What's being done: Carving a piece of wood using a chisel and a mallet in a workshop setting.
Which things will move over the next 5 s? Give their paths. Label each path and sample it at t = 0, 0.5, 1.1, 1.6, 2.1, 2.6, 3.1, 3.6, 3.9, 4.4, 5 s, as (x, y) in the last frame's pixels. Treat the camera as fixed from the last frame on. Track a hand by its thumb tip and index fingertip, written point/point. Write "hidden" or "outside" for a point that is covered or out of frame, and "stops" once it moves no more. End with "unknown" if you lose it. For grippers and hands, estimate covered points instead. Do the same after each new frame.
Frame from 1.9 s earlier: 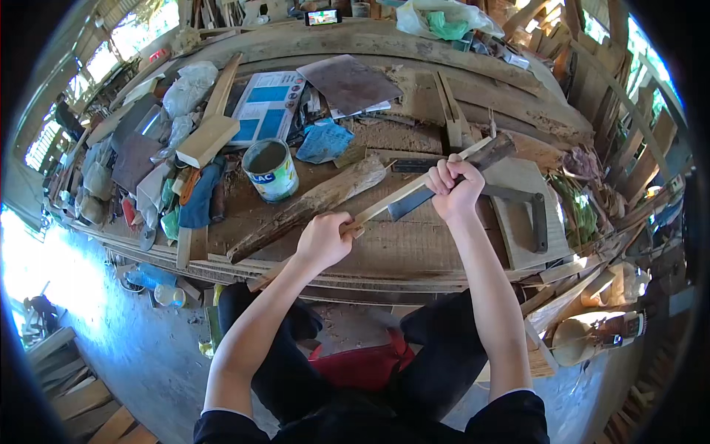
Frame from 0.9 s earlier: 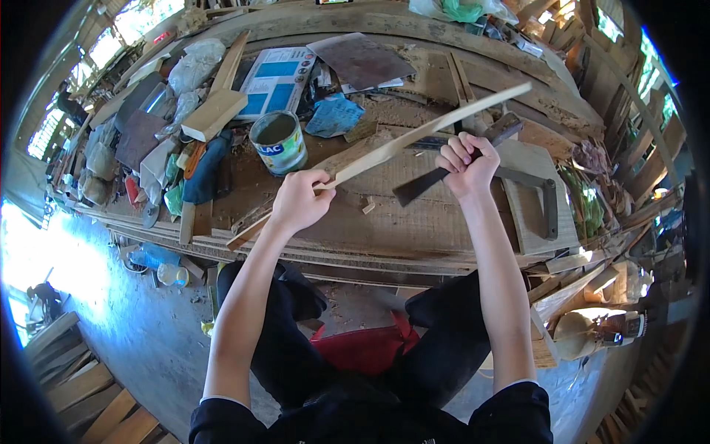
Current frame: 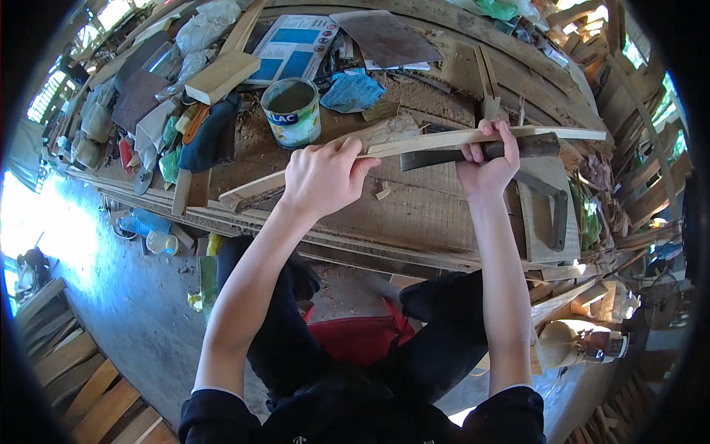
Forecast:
long thin wooden strip: (402, 145) (402, 153) (401, 170) (398, 176) (387, 176) (389, 173) (385, 175) (385, 173) (384, 173) (385, 173) (389, 167)
wooden-handled chisel: (481, 152) (503, 161) (518, 165) (468, 144) (451, 146) (446, 149) (453, 148) (448, 141) (405, 127) (400, 126) (400, 122)
left hand: (369, 159)/(347, 158) (365, 171)/(362, 155) (358, 190)/(353, 182) (364, 194)/(359, 188) (343, 194)/(333, 189) (358, 188)/(353, 187) (363, 187)/(357, 184) (363, 185)/(355, 183) (361, 185)/(355, 182) (360, 187)/(354, 186) (343, 167)/(339, 161)
right hand: (505, 126)/(499, 131) (504, 125)/(502, 140) (533, 134)/(531, 152) (444, 136)/(458, 149) (423, 144)/(441, 155) (418, 153)/(434, 161) (426, 143)/(437, 151) (421, 134)/(432, 142) (379, 121)/(391, 130) (371, 127)/(384, 134) (372, 124)/(383, 130)

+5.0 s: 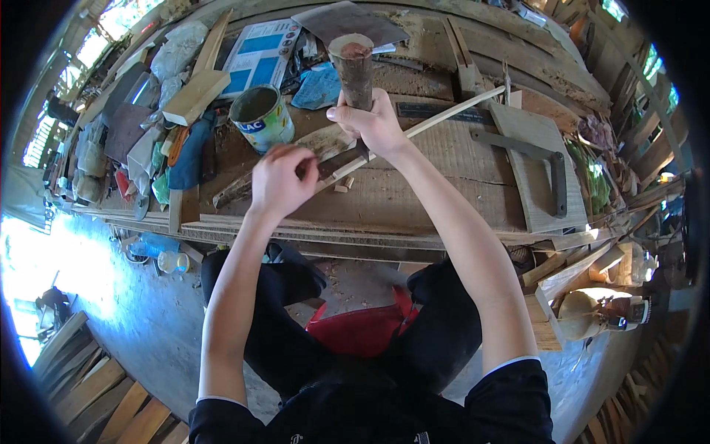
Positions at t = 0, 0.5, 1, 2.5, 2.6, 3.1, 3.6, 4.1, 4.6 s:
wooden-handled chisel: (358, 108) (356, 110) (358, 110) (336, 112) (331, 110) (338, 109) (347, 114) (338, 96) (363, 120)
rough wooden club (mallet): (297, 151) (293, 161) (173, 62) hidden (248, 104) hidden (291, 223) (305, 225) (285, 154)
left hand: (315, 162)/(311, 158) (311, 167)/(289, 143) (196, 124)/(179, 106) (81, 176)/(74, 124) (166, 175)/(150, 120) unknown
right hand: (330, 115)/(342, 119) (330, 119)/(344, 123) (329, 117)/(342, 125) (309, 124)/(315, 125) (308, 123)/(315, 120) (311, 122)/(321, 124) (320, 132)/(333, 128) (310, 108)/(321, 108) (331, 136)/(347, 136)

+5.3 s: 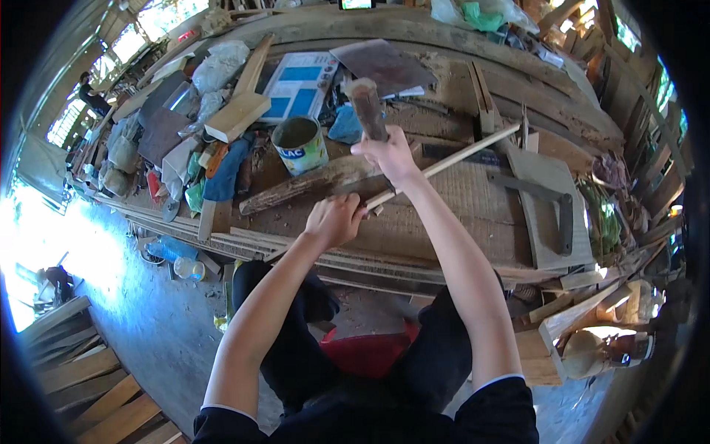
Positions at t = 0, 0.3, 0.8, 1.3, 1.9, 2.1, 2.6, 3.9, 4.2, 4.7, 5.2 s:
long thin wooden strip: (387, 195) (387, 196) (390, 194) (393, 191) (402, 175) (407, 178) (403, 205) (396, 187) (390, 192) stops
wooden-handled chisel: (378, 138) (375, 135) (373, 134) (412, 176) (443, 161) (459, 171) (410, 228) (471, 143) (446, 148) (431, 138) (418, 140)
left hand: (364, 212)/(353, 208) (364, 212)/(352, 207) (371, 208)/(355, 205) (384, 205)/(380, 210) (394, 189)/(378, 185) (397, 190)/(379, 184) (389, 218)/(387, 208) (365, 207)/(359, 201) stops
right hand: (353, 148)/(365, 150) (352, 144)/(363, 146) (350, 137)/(358, 142) (384, 175)/(395, 173) (415, 167)/(435, 166) (432, 181)/(457, 175) (372, 224)/(396, 224) (450, 128)/(468, 145) (429, 136)/(446, 150) (415, 127)/(430, 139) (394, 134)/(410, 143)

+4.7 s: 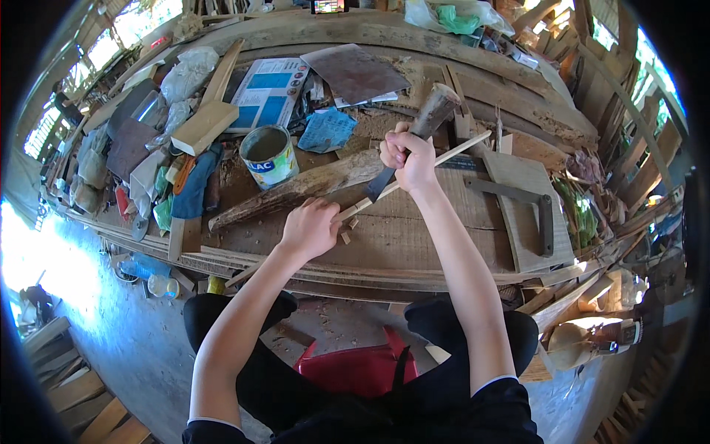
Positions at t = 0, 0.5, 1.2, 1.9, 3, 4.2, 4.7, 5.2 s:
wooden-handled chisel: (408, 147) (394, 148) (404, 157) (382, 149) (386, 146) (385, 144) (389, 145) (381, 143)
rough wooden club (mallet): (300, 186) (300, 186) (292, 191) (266, 129) outside (334, 57) (328, 100) outside
left hand: (337, 224)/(332, 216) (338, 221)/(332, 215) (302, 201)/(290, 182) (275, 170)/(251, 134) outside (348, 90)/(324, 55) (368, 83)/(340, 72) (437, 48)/(386, 23)
right hand: (390, 135)/(407, 147) (369, 143)/(386, 152) (388, 148)/(403, 156) (355, 153)/(365, 157) (359, 142)/(372, 151) (359, 142)/(370, 150) stops

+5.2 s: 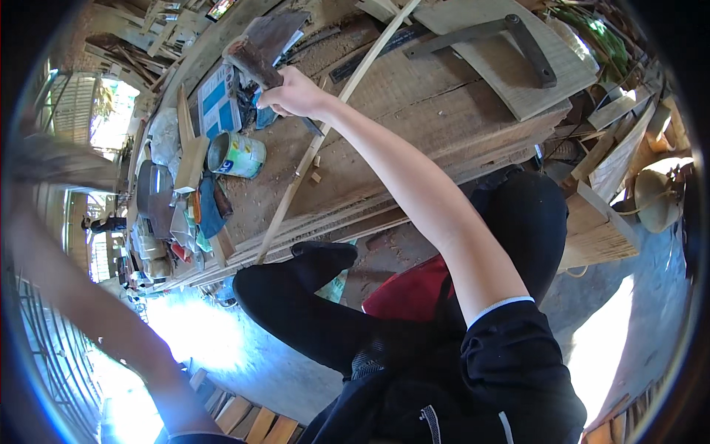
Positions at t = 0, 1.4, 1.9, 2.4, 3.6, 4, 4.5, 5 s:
wooden-handled chisel: (282, 89) (327, 117) (332, 119) (329, 121) (259, 114) (261, 130) stops
rough wooden club (mallet): (55, 161) (275, 201) (277, 200) (278, 200) (273, 197) (269, 198) (73, 275) (83, 280)
left hand: (154, 61)/(150, 64) (296, 204)/(280, 208) (299, 200)/(282, 202) (300, 200)/(281, 201) (294, 207)/(278, 214) (287, 208)/(273, 218) (77, 289)/(93, 248) (93, 281)/(109, 263)
right hand: (260, 104)/(272, 101) (326, 133)/(337, 118) (335, 130)/(330, 117) (328, 136)/(327, 120) (241, 131)/(249, 126) (247, 146)/(255, 141) (244, 148)/(251, 144) (247, 143)/(259, 142)

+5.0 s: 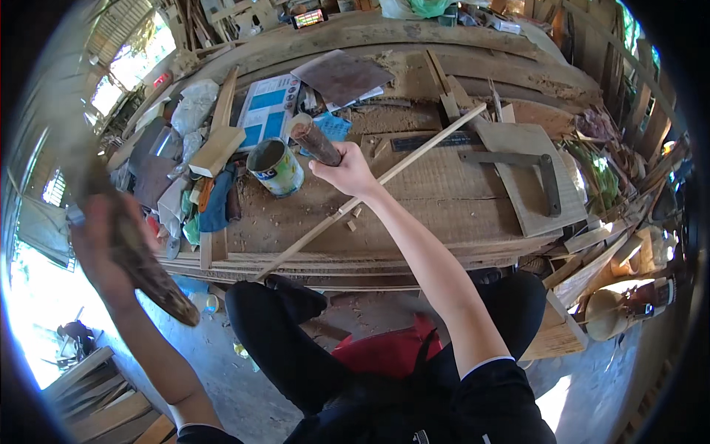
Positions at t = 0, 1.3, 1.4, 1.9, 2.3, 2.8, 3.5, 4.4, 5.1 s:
long thin wooden strip: (355, 202) (355, 202) (355, 202) (355, 202) (355, 202) (382, 191) (377, 190) stops
wooden-handled chisel: (334, 161) (332, 160) (331, 160) (336, 170) (311, 143) (310, 154) (303, 170) (295, 202) (293, 200)
rough wooden club (mallet): (100, 200) (246, 218) (265, 222) (335, 171) stops
left hand: (96, 209)/(124, 201) (256, 235)/(244, 227) (277, 232)/(258, 226) (280, 140)/(282, 138) (330, 114)/(328, 127) (313, 122)/(312, 129) (277, 149)/(283, 152) (246, 195)/(250, 200) (244, 189)/(250, 196)
right hand: (310, 165)/(322, 170) (311, 168)/(319, 169) (312, 167)/(319, 168) (316, 175)/(319, 173) (382, 137)/(382, 136) (403, 137)/(416, 129) stops

